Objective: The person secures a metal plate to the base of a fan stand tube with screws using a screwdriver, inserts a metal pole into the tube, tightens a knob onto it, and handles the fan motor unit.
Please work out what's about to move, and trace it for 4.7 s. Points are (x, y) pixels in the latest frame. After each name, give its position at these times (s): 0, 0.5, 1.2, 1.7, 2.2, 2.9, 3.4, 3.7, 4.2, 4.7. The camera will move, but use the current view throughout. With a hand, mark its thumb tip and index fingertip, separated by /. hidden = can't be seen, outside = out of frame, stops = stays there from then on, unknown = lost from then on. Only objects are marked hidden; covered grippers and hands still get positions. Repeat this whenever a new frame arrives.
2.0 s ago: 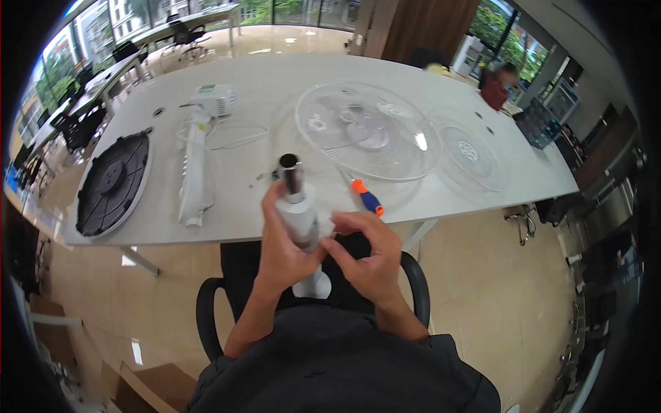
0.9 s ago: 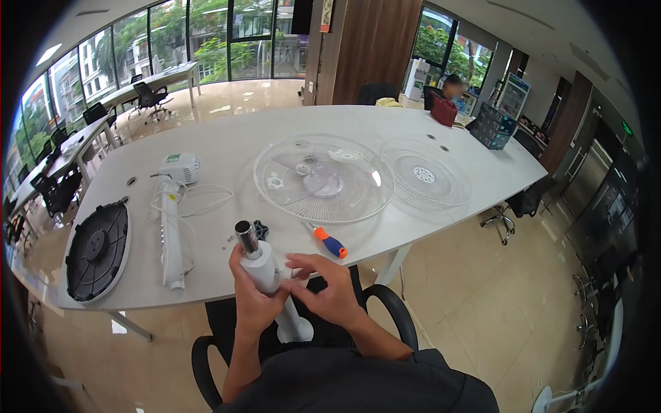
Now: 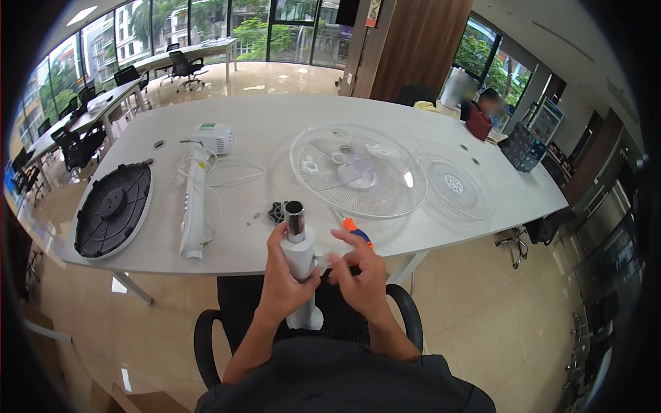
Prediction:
right hand: (326, 266)/(338, 235) (319, 266)/(328, 235) (330, 253)/(332, 229) (322, 267)/(330, 237) (322, 268)/(332, 234) (322, 265)/(331, 235) (324, 266)/(333, 237) (322, 267)/(329, 238) (325, 268)/(329, 240) (328, 261)/(335, 233)

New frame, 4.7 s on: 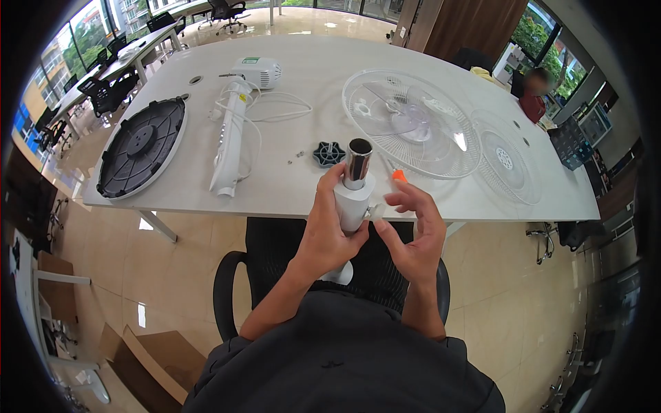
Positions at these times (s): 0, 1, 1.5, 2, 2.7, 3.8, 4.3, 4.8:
white fan stand tube with metal pole: (352, 208) (356, 208) (360, 213) (356, 210) (383, 234) (370, 240) (351, 218) (356, 212)
small white locking knob: (377, 212) (380, 214) (385, 218) hidden hidden (396, 234) (390, 220) (385, 207)
left hand: (365, 224)/(341, 165) (369, 225)/(346, 166) (374, 229)/(349, 169) (372, 219)/(341, 166) (386, 225)/(371, 170) (389, 245)/(377, 220) (376, 229)/(356, 207) (375, 224)/(360, 200)
right hand: (385, 215)/(397, 184) (384, 214)/(390, 186) (386, 206)/(381, 187) (382, 211)/(380, 220) (386, 229)/(405, 210) (403, 217)/(394, 244) (371, 222)/(385, 203) (396, 197)/(388, 226)

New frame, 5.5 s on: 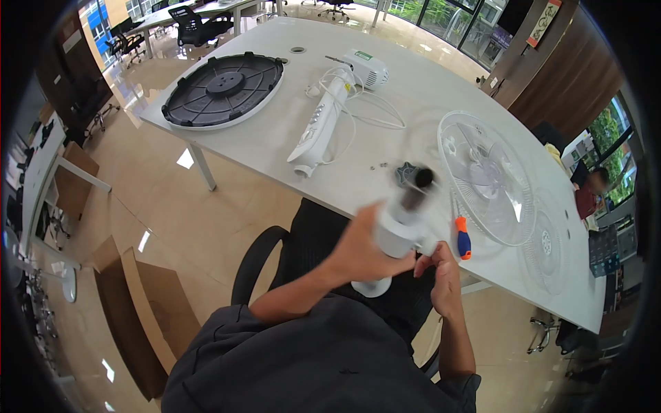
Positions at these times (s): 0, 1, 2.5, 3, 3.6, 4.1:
white fan stand tube with metal pole: (395, 235) (294, 171) (274, 106) (283, 97) (277, 98) (277, 98)
small white locking knob: (428, 244) (240, 110) hidden hidden hidden hidden
white fan motor unit with control column and cord: (336, 98) (336, 98) (336, 98) (336, 98) (336, 92) (329, 81)
left hand: (411, 260)/(409, 225) (333, 232)/(322, 181) (290, 107)/(276, 102) (315, 92)/(295, 81) (351, 97)/(340, 100) (332, 105)/(315, 88)
right hand: (435, 263)/(422, 250) (317, 274)/(318, 236) (395, 256)/(406, 227) (389, 255)/(395, 227) (400, 258)/(410, 228) (407, 243)/(426, 208)

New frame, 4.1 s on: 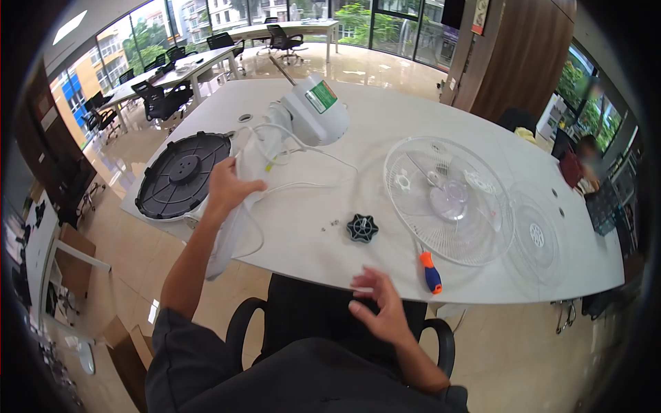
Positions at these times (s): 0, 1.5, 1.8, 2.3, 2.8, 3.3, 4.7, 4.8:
white fan motor unit with control column and cord: (258, 160) (252, 227) (235, 215) (245, 327) (305, 324) (297, 315) (293, 306) (289, 305)
round white vented motor cover: (482, 183) (482, 183) (482, 183) (482, 183) (482, 183) (482, 183) (498, 153) (499, 151)
left hand: (261, 188)/(244, 174) (256, 277)/(236, 242) (246, 270)/(224, 233) (237, 342)/(216, 308) (284, 328)/(292, 309) (257, 336)/(262, 305) (323, 338)/(328, 306) (323, 337)/(327, 304)
right hand: (349, 306)/(366, 267) (352, 283)/(361, 269) (352, 257)/(356, 248) (347, 373)/(364, 285) (355, 366)/(379, 325) (349, 352)/(361, 313) (497, 176)/(499, 177) (512, 171)/(513, 174)

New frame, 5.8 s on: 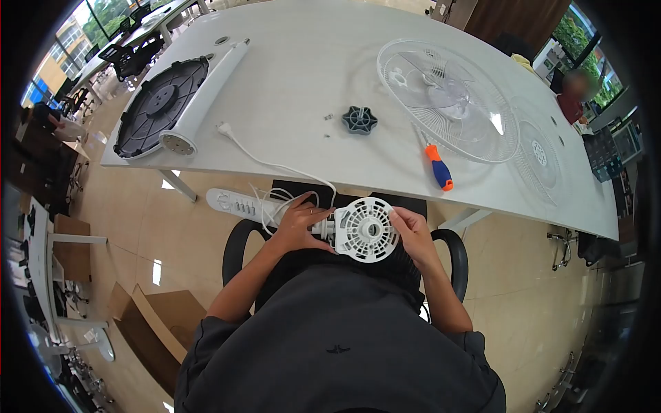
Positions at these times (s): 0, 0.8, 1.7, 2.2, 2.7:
round white vented motor cover: (367, 229) (352, 237) (353, 230) (353, 229) (358, 233)
small metal screw: (326, 135) (326, 135) (326, 135) (323, 136) (379, 215)
left hand: (330, 252)/(333, 209) (329, 258)/(331, 213) (341, 255)/(339, 216) (346, 258)/(350, 209) (349, 262)/(353, 213)
right hand: (392, 213)/(381, 211) (359, 258)/(366, 207) (358, 183)/(356, 164) (324, 137)/(329, 135) (382, 218)/(378, 211)

